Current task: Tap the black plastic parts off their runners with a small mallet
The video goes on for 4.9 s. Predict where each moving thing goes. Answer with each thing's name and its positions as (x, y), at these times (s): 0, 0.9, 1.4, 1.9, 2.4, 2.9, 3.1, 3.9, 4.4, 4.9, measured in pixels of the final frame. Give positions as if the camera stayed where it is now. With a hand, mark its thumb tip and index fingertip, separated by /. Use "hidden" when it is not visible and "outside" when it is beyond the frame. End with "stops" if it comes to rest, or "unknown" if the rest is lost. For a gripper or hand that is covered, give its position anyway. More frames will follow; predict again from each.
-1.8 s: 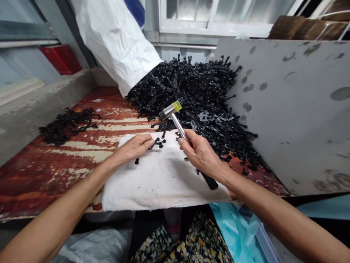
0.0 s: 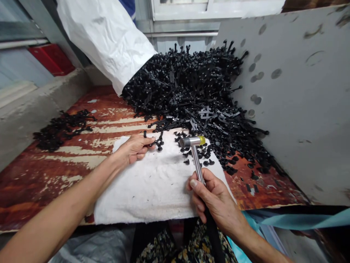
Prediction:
small mallet with yellow and black head: (200, 177) (200, 176) (195, 167) (178, 148) (177, 141) (180, 145) (180, 141) (213, 156) (205, 157) (251, 123)
black plastic lattice runner: (153, 142) (150, 143) (152, 143) (153, 142) (153, 142) (153, 143) (154, 143) (151, 145) (151, 179) (150, 174)
left hand: (155, 140)/(152, 140) (157, 138)/(150, 139) (156, 138)/(152, 139) (156, 138)/(156, 138) (155, 140)/(155, 138) (157, 141)/(153, 140) (158, 141)/(155, 140) (156, 146)/(153, 143) (160, 167)/(154, 165) (160, 163)/(152, 165)
right hand: (191, 178)/(192, 184) (190, 175)/(189, 181) (195, 172)/(185, 167) (188, 158)/(173, 139) (187, 154)/(175, 134) (188, 156)/(175, 135) (188, 155)/(173, 134) (210, 167)/(206, 163) (208, 165)/(204, 162) (245, 120)/(245, 121)

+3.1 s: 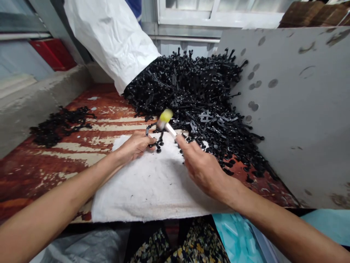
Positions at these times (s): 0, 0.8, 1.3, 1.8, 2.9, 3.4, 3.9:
small mallet with yellow and black head: (180, 142) (211, 157) (203, 158) (246, 128) (250, 124) stops
black plastic lattice runner: (154, 142) (151, 144) (151, 178) (150, 173) (151, 170) hidden hidden
left hand: (158, 141)/(155, 140) (157, 146)/(154, 143) (161, 167)/(154, 165) (160, 162)/(152, 165) (163, 166)/(150, 162) unknown
right hand: (188, 156)/(174, 135) (208, 168)/(205, 164) (206, 166)/(203, 164) (242, 125)/(243, 126) (210, 124)/(211, 117) (207, 136)/(209, 133) (203, 136)/(206, 125)

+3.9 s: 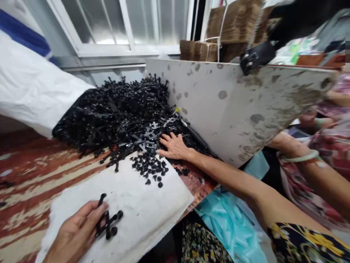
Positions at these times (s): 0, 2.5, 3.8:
right hand: (157, 151)/(158, 140) (166, 156)/(165, 143) (162, 122)/(162, 112)

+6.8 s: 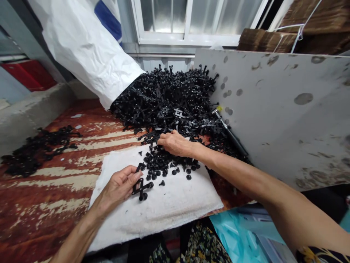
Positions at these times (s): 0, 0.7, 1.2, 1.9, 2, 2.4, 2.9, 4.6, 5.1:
black plastic lattice runner: (140, 186) (133, 184) (133, 185) (125, 181) (120, 180) (116, 193) (99, 245) (107, 229) (103, 227)
bunch of small black plastic caps: (165, 161) (169, 160) (169, 160) (169, 161) (165, 165) (159, 168) (162, 169) (158, 172) (157, 172)
left hand: (145, 170)/(141, 176) (135, 171)/(133, 173) (135, 171)/(134, 174) (128, 170)/(127, 171) (122, 170)/(122, 170) (122, 180)/(120, 183) (112, 219)/(105, 229) (113, 208)/(114, 206) (109, 204)/(111, 206)
right hand: (165, 144)/(158, 145) (173, 137)/(172, 136) (191, 112)/(186, 108) (142, 195)/(138, 174) (138, 206)/(132, 183) (151, 206)/(140, 186) (132, 199)/(124, 182) (157, 182)/(153, 166) (135, 184)/(134, 168)

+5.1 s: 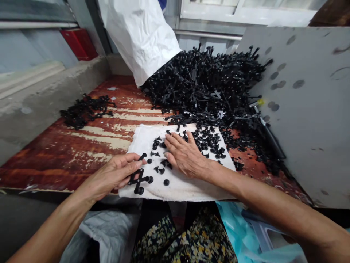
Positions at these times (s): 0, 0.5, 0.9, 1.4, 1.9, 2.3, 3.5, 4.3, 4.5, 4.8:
small mallet with yellow and black head: (265, 126) (265, 126) (265, 126) (265, 126) (265, 126) (265, 126) (265, 126) (265, 126) (265, 125) (258, 122)
black plastic lattice runner: (138, 178) (145, 152) (140, 157) (133, 168) (133, 174) (135, 173) (134, 174) hidden hidden hidden
left hand: (146, 161)/(143, 166) (156, 144)/(152, 146) (151, 146)/(146, 150) (145, 158)/(146, 154) (147, 160)/(139, 167) stops
right hand: (163, 153)/(162, 141) (160, 139)/(157, 132) (157, 142)/(152, 134) (157, 149)/(152, 142) (165, 151)/(159, 142) (156, 160)/(150, 152) (149, 153)/(145, 146) (243, 148)/(233, 139) (263, 136)/(266, 130) (254, 128)/(259, 122)

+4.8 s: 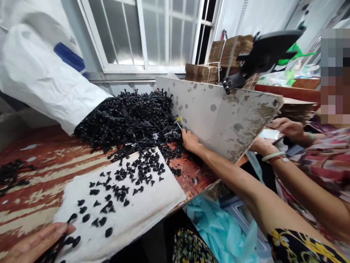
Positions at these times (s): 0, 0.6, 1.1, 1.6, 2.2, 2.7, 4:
small mallet with yellow and black head: (184, 134) (193, 174) (161, 239) (162, 226) (162, 226) (162, 227) (149, 249)
black plastic lattice runner: hidden (51, 256) outside (79, 250) (83, 253) outside outside
right hand: (180, 141)/(182, 135) (182, 182)/(176, 181) (153, 252)/(151, 256) (151, 235)/(151, 237) (150, 234)/(150, 237) (150, 234)/(151, 237) (142, 256)/outside

